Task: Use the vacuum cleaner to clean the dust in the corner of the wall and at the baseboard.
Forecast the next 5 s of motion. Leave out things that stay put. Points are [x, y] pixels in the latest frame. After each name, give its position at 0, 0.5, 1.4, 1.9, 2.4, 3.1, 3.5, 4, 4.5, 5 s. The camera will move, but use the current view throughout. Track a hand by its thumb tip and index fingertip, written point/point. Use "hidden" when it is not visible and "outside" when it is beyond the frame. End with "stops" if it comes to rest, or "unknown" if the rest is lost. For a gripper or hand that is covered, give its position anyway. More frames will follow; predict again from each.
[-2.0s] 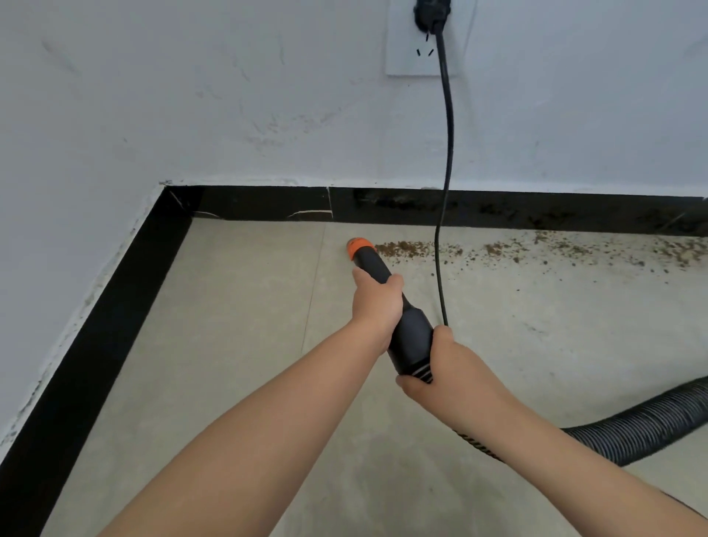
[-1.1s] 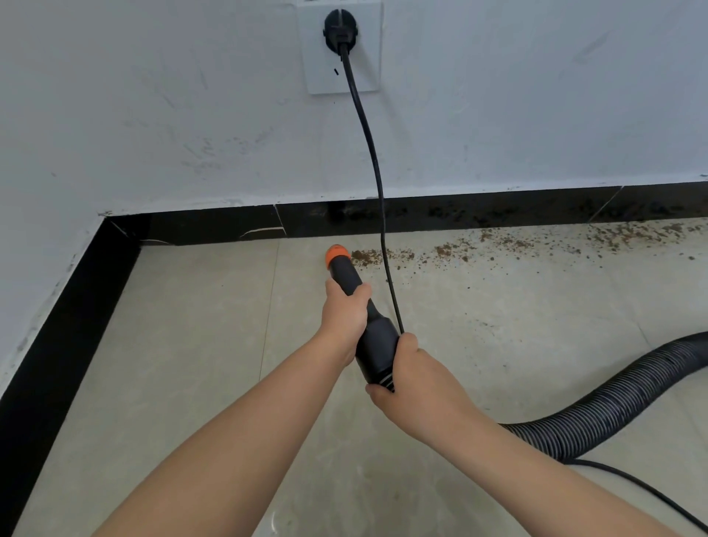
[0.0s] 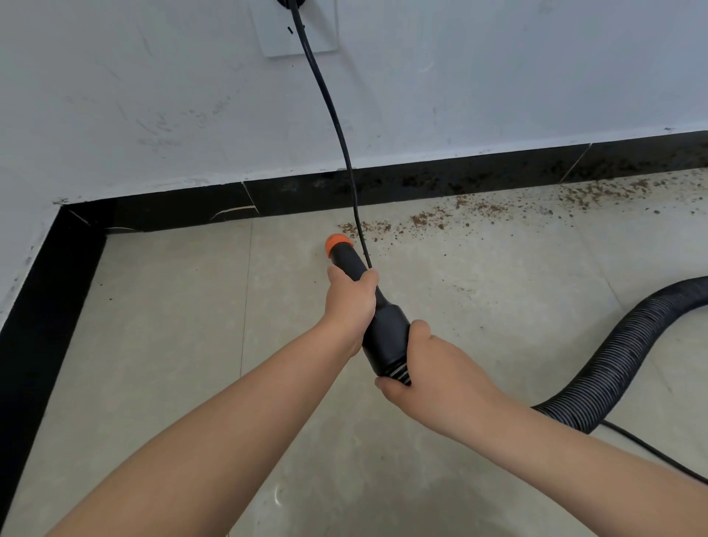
black vacuum hose with orange-tipped nozzle: [385, 321] [382, 300] [380, 303] [264, 305] [177, 326] [183, 301] [206, 352] [336, 302] [396, 302] [407, 288]
left hand: [369, 272]/[349, 268] [371, 251]/[344, 245] [357, 271]/[328, 275] [238, 270]/[200, 276] [146, 293]/[106, 300] [165, 266]/[131, 264] [170, 322]/[132, 338] [318, 268]/[305, 273] [392, 263]/[382, 255] [406, 249]/[393, 238]
right hand: [371, 365]/[404, 344] [369, 339]/[399, 320] [389, 361]/[408, 328] [272, 350]/[286, 318] [185, 368]/[197, 338] [184, 344]/[199, 318] [221, 401]/[223, 368] [348, 352]/[360, 315] [398, 343]/[428, 313] [412, 329]/[432, 301]

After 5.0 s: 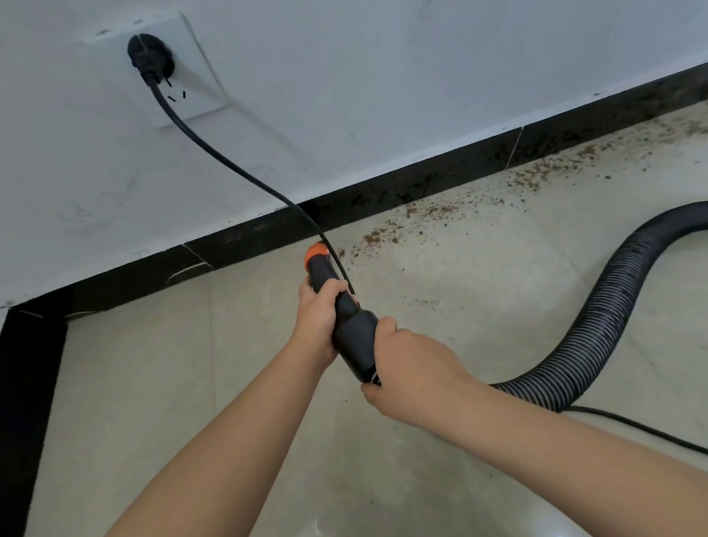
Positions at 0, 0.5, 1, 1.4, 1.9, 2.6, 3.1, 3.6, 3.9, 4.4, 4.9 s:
black vacuum hose with orange-tipped nozzle: [353, 326] [364, 366] [367, 330] [362, 320] [407, 350] [468, 341] [392, 312] [392, 316] [408, 313] [426, 307] [453, 296]
left hand: [346, 284]/[335, 272] [356, 317]/[348, 310] [361, 286]/[346, 278] [356, 275]/[340, 263] [374, 312]/[325, 310] [447, 292]/[380, 276] [392, 274]/[379, 252] [400, 271]/[385, 245] [415, 266]/[397, 239] [430, 255]/[400, 240] [449, 241]/[408, 224]
right hand: [360, 372]/[377, 336] [363, 431]/[391, 385] [368, 383]/[392, 349] [361, 360]/[381, 330] [438, 411]/[431, 362] [489, 407]/[482, 364] [397, 361]/[419, 331] [392, 356]/[409, 333] [407, 352]/[427, 328] [421, 345]/[442, 322] [449, 333]/[473, 310]

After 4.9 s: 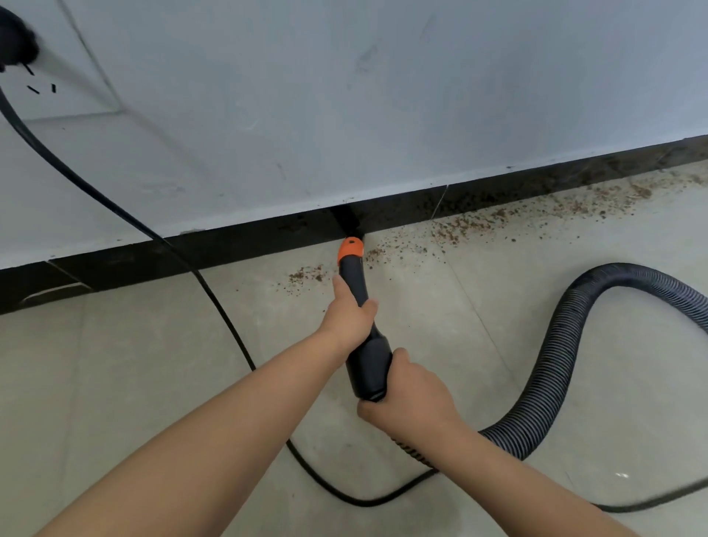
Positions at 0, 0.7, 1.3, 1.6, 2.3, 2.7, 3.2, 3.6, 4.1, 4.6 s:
black vacuum hose with orange-tipped nozzle: [368, 351] [411, 326] [436, 319] [424, 330] [306, 368] [311, 344] [343, 344] [385, 339] [429, 336] [381, 343]
left hand: [370, 292]/[331, 267] [418, 272]/[387, 250] [443, 269]/[411, 246] [415, 274]/[374, 255] [273, 309]/[227, 302] [286, 286]/[249, 280] [327, 284]/[293, 267] [375, 280]/[342, 258] [424, 277]/[387, 251] [363, 281]/[323, 260]
right hand: [360, 394]/[385, 370] [403, 367]/[425, 347] [428, 358]/[451, 339] [427, 377]/[448, 354] [312, 422]/[330, 380] [312, 399]/[333, 364] [341, 393]/[366, 368] [381, 384]/[408, 369] [422, 377]/[447, 365] [379, 391]/[401, 365]

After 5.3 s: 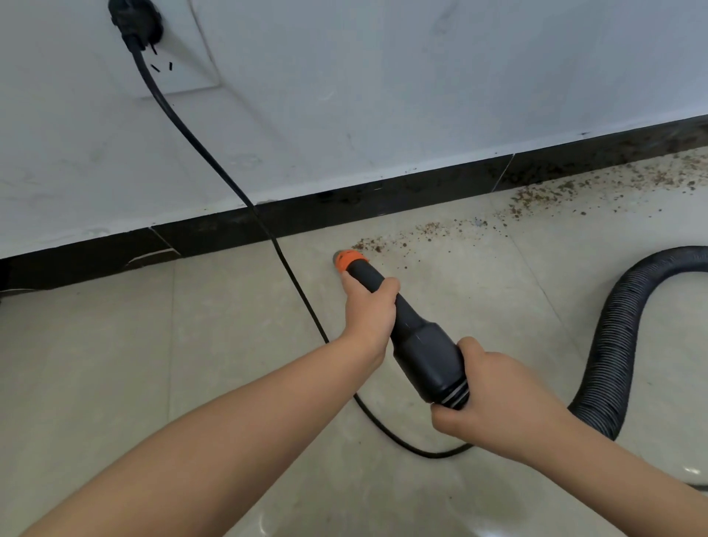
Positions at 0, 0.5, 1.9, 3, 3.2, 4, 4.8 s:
black vacuum hose with orange-tipped nozzle: [417, 341] [416, 326] [496, 314] [261, 351] [231, 351] [107, 345] [110, 409]
left hand: [393, 280]/[361, 267] [400, 267]/[368, 255] [448, 263]/[361, 273] [198, 319]/[158, 324] [179, 312]/[140, 311] [50, 312]/[12, 316] [30, 406]/outside
right hand: [424, 396]/[447, 365] [420, 375]/[446, 349] [553, 388]/[513, 337] [276, 395]/[274, 364] [241, 399]/[251, 364] [114, 392]/[130, 360] [107, 455]/[128, 405]

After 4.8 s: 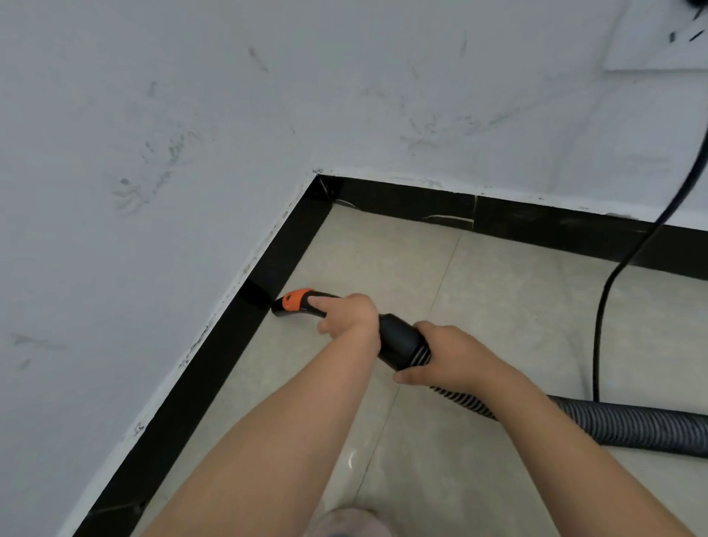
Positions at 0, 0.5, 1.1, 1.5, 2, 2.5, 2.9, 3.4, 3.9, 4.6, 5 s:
black vacuum hose with orange-tipped nozzle: [393, 335] [440, 328] [531, 374] outside outside outside outside outside outside outside outside
left hand: [349, 299]/[311, 298] [409, 276]/[375, 262] [506, 309]/[443, 295] outside/[631, 394] outside outside outside outside outside outside outside
right hand: [390, 374]/[405, 341] [432, 369]/[461, 346] [541, 450]/[544, 398] outside unknown

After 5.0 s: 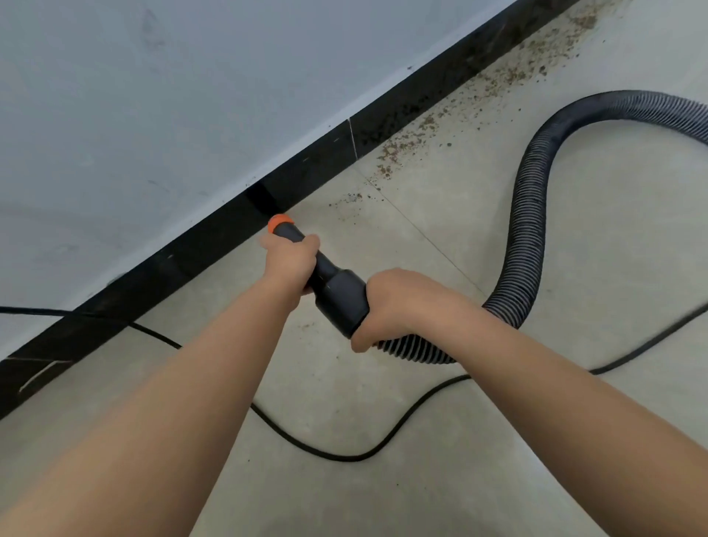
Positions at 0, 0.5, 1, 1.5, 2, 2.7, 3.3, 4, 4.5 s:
black vacuum hose with orange-tipped nozzle: [334, 290] [375, 284] [442, 306] [392, 260] [406, 275] [433, 283] [473, 259] [418, 257] [417, 247]
left hand: [312, 238]/[278, 234] [361, 242]/[308, 234] [420, 252]/[366, 236] [386, 210]/[347, 189] [371, 233]/[321, 235] [361, 267]/[330, 303] [440, 219]/[394, 222] [399, 194]/[372, 200] [407, 199]/[381, 200]
right hand: [351, 342]/[372, 319] [388, 341]/[414, 316] [450, 369]/[475, 346] [382, 311]/[405, 297] [420, 340]/[432, 319] [511, 338]/[515, 320] [500, 328]/[519, 304] [433, 304]/[457, 284] [434, 286]/[450, 265]

